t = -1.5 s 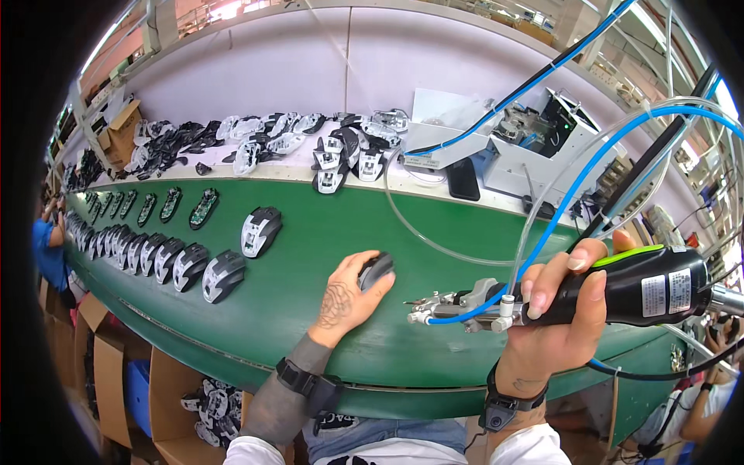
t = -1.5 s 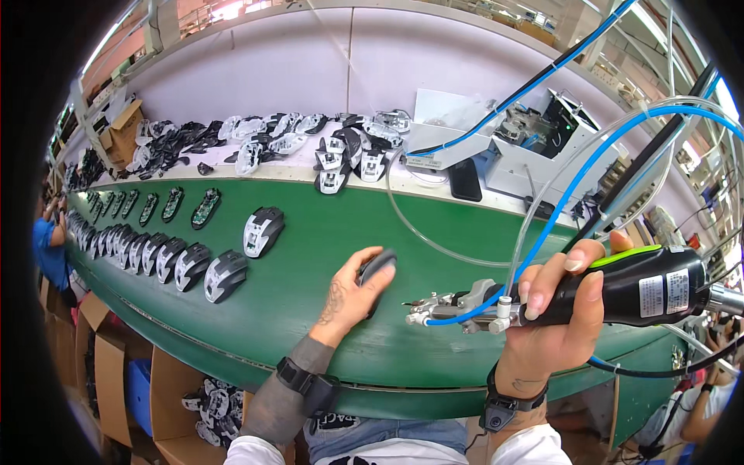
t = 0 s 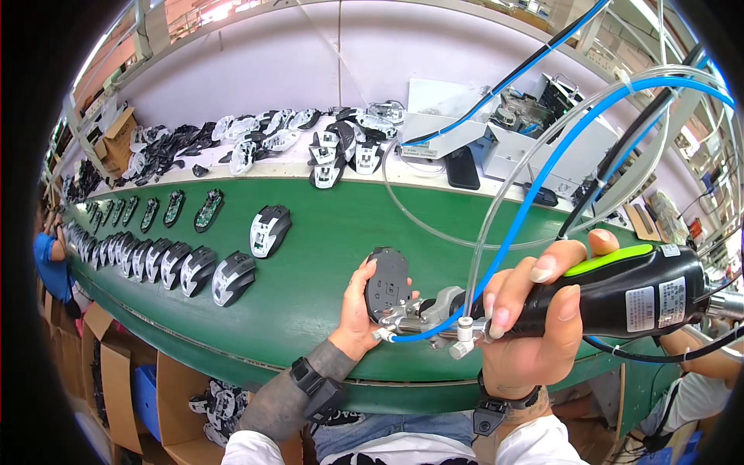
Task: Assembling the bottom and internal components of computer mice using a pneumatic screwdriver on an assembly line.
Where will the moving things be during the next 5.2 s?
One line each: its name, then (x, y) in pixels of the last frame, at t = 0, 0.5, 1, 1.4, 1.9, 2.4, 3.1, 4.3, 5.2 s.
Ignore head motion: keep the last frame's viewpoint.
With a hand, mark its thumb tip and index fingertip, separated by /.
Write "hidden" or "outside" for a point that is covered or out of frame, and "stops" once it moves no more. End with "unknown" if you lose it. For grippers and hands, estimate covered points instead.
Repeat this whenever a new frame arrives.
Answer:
black pneumatic screwdriver: (604, 296) (640, 269) (666, 273) (667, 280) (665, 285) (658, 272) (672, 283) (678, 285) (667, 269)
black and white mouse: (388, 285) (528, 341) stops
black and white mouse: (270, 230) (270, 230) (348, 243) (414, 299) (422, 309) (407, 296) (388, 284) (373, 281) (372, 279)
left hand: (374, 263)/(389, 258) (374, 251)/(354, 215) (337, 217)/(352, 210) (395, 284)/(415, 259) (407, 292)/(428, 267) (382, 271)/(405, 253) (373, 261)/(389, 247) (353, 257)/(374, 253) (370, 265)/(371, 245)
right hand: (576, 300)/(600, 219) (615, 263)/(621, 196) (642, 248)/(659, 203) (654, 255)/(668, 210) (649, 266)/(666, 213) (640, 250)/(659, 204) (672, 266)/(669, 204) (673, 277)/(664, 190) (671, 268)/(642, 164)

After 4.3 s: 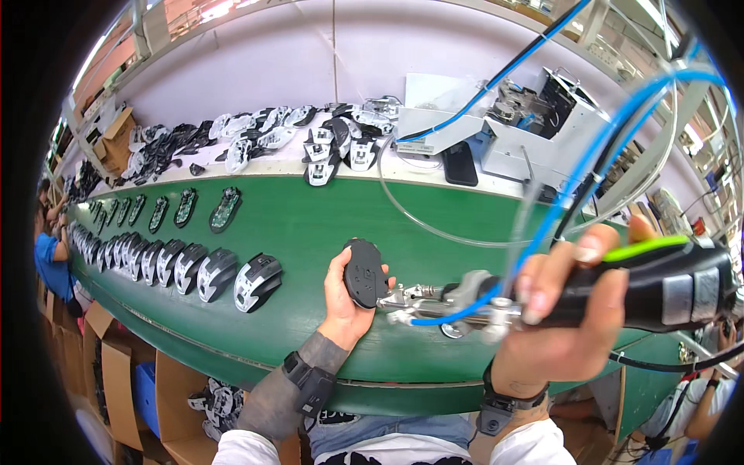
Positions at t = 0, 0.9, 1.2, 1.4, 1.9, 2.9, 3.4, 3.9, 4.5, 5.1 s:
black pneumatic screwdriver: (634, 291) (618, 278) (652, 242) (662, 239) (667, 228) (647, 242) (638, 241) (688, 265) (673, 289) (685, 298)
black and white mouse: (365, 273) (363, 271) (370, 271) (388, 282) (383, 274) (455, 320) stops
black and white mouse shell: (257, 281) (257, 281) (257, 281) (257, 281) (257, 281) (241, 207) (279, 221) (403, 302) (403, 317) (390, 297)
left hand: (346, 249)/(366, 246) (362, 257)/(363, 239) (353, 248)/(375, 236) (381, 278)/(388, 246) (394, 287)/(375, 235) (260, 213)/(241, 194) (298, 233)/(277, 207) (419, 284)/(419, 261) (394, 299)/(416, 270) (374, 267)/(393, 250)
right hand: (627, 285)/(629, 205) (616, 280)/(606, 183) (619, 228)/(625, 172) (629, 222)/(636, 172) (631, 212)/(638, 162) (598, 236)/(620, 183) (592, 237)/(611, 185) (667, 243)/(678, 199) (649, 270)/(669, 206) (674, 273)/(678, 210)

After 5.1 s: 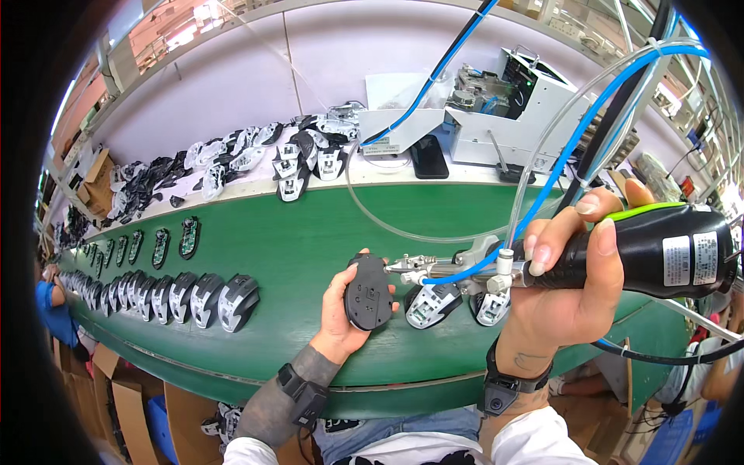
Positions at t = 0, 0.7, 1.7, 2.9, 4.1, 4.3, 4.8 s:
black pneumatic screwdriver: (637, 252) (611, 248) (576, 264) (607, 227) (653, 224) (652, 218) (638, 230)
black and white mouse shell: (369, 292) (372, 301) (349, 286) (347, 280) (375, 300) stops
black and white mouse shell: (238, 302) (238, 302) (238, 302) (238, 302) (259, 306) (265, 289) (206, 228)
left hand: (354, 268)/(370, 251) (356, 279)/(380, 253) (326, 263)/(345, 240) (348, 269)/(340, 251) (291, 320)/(266, 283) (298, 298)/(280, 267) (223, 228)/(209, 215)
right hand: (615, 230)/(619, 172) (560, 228)/(600, 167) (503, 273)/(529, 171) (531, 247)/(547, 139) (600, 233)/(598, 137) (597, 235)/(599, 143) (567, 252)/(578, 152)

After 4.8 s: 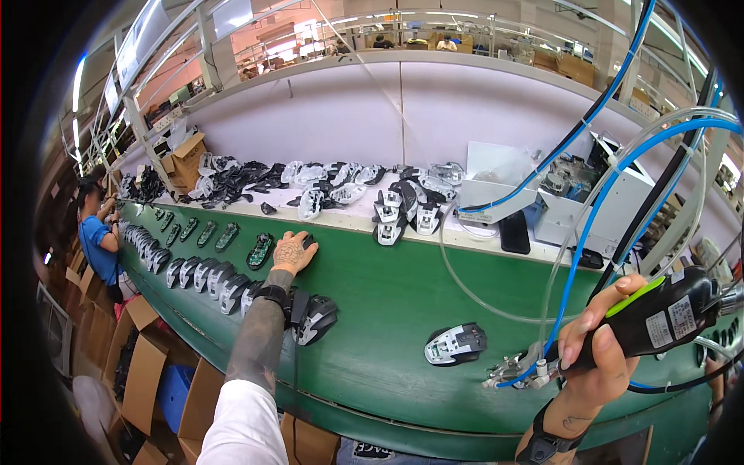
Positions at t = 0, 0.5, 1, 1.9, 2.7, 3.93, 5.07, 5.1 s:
black pneumatic screwdriver: (639, 322) (638, 318) (678, 330) (670, 360) (673, 362) (671, 359) (660, 378) (658, 377)
black and white mouse shell: (302, 244) (318, 255) (460, 346) (462, 366) (463, 367) (431, 332) (433, 345) (432, 344)
left hand: (318, 249)/(305, 233) (331, 260)/(322, 243) (456, 319)/(468, 314) (453, 349)/(474, 329) (454, 352)/(476, 328) (418, 313)/(432, 292) (423, 326)/(439, 304) (424, 327)/(440, 305)
right hand: (602, 329)/(621, 276) (594, 324)/(614, 275) (655, 319)/(675, 274) (671, 352)/(681, 291) (679, 358)/(685, 292) (668, 359)/(675, 287) (656, 388)/(668, 297) (651, 390)/(663, 297)

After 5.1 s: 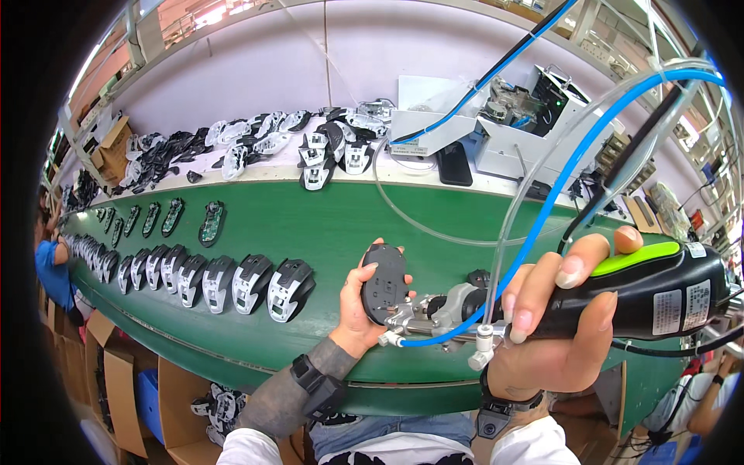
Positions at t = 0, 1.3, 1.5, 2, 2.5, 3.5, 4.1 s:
black pneumatic screwdriver: (625, 294) (622, 246) (635, 249) (630, 246) (639, 273) (650, 300) (646, 296)
black and white mouse shell: (382, 282) (403, 325) stops
black and white mouse shell: (291, 289) (293, 293) (287, 252) (221, 212) (280, 213) (386, 313) (374, 302)
left hand: (371, 267)/(383, 242) (322, 305)/(298, 271) (320, 262)/(291, 225) (237, 217)/(218, 202) (285, 190)/(293, 183) (377, 292)/(403, 264) (356, 278)/(382, 251)
right hand: (622, 305)/(619, 219) (573, 258)/(582, 189) (588, 258)/(601, 198) (580, 255)/(592, 194) (612, 261)/(628, 210) (615, 289)/(658, 217) (612, 278)/(652, 214)

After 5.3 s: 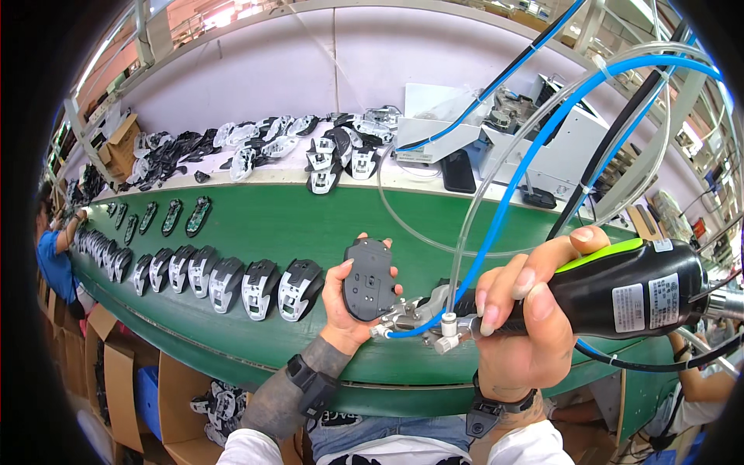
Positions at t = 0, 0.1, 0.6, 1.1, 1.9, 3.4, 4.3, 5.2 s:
black pneumatic screwdriver: (599, 291) (601, 294) (621, 306) (604, 300) (623, 260) (611, 270) (616, 272) (623, 270)
black and white mouse shell: (369, 279) (369, 280) (375, 287) (382, 289) (392, 317) stops
black and white mouse shell: (300, 289) (300, 289) (300, 289) (300, 289) (309, 303) (227, 267) (198, 246) (183, 251)
black and white mouse shell: (260, 288) (260, 288) (260, 288) (260, 288) (260, 288) (232, 274) (202, 256) (190, 260)
black and white mouse shell: (227, 284) (227, 284) (227, 284) (227, 284) (227, 284) (237, 280) (210, 264) (203, 265)
left hand: (349, 263)/(368, 236) (350, 263)/(369, 238) (363, 267)/(378, 248) (396, 286)/(396, 256) (343, 310)/(329, 277) (243, 285)/(217, 249) (223, 273)/(182, 239) (225, 275)/(169, 246)
right hand: (543, 290)/(572, 218) (542, 295)/(575, 216) (588, 311)/(623, 225) (558, 307)/(583, 217) (573, 279)/(587, 209) (555, 295)/(571, 223) (561, 294)/(575, 223) (566, 296)/(579, 226)

